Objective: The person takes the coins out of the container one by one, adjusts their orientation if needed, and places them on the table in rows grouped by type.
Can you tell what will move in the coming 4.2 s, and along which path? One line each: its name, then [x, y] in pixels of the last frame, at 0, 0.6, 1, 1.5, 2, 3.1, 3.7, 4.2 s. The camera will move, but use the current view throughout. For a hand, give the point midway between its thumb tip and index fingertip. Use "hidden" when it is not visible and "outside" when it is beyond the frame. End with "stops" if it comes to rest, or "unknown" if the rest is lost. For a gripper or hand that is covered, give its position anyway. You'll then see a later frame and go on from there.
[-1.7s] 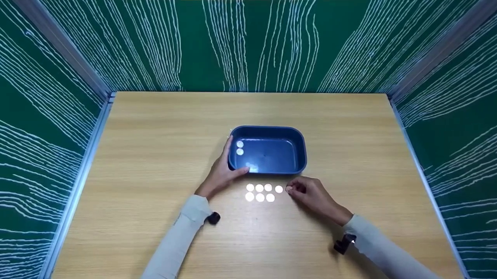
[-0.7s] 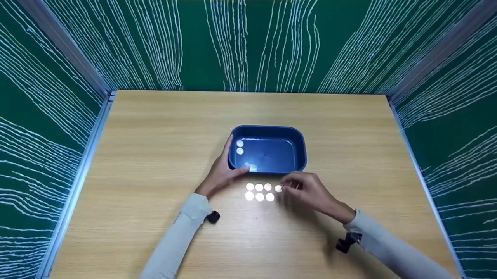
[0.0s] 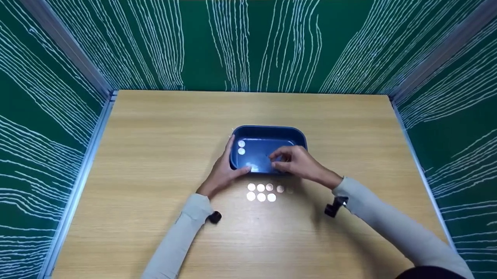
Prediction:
silver coin: [241, 151] [241, 151] [241, 151] [241, 151] [241, 151] hidden [257, 159] [271, 162]
right hand: [280, 161] [272, 152] [265, 153] [259, 152] [254, 151] [255, 153] [269, 156] [283, 161]

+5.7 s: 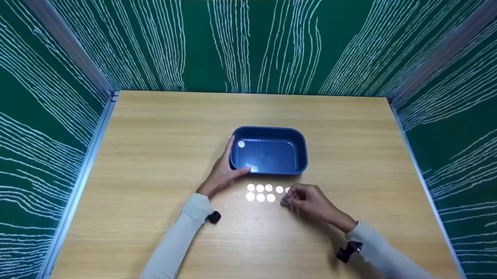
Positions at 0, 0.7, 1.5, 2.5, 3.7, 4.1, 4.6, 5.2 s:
right hand: [297, 199] [290, 199] [291, 188] [278, 149] [256, 142] [251, 143] [251, 144] [254, 147]

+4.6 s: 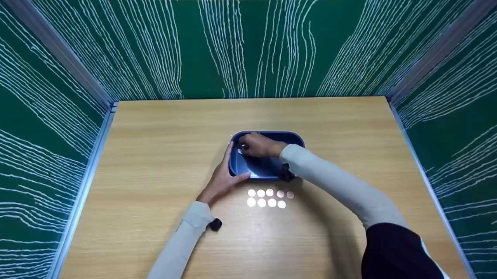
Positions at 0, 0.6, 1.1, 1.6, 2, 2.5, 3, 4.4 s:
silver coin: [241, 150] [243, 153] [250, 156] [257, 159] [263, 161] [274, 164] [291, 174] [291, 205]
right hand: [250, 149] [253, 152] [252, 156] [259, 156] [271, 158] [282, 163] [300, 173] [299, 204]

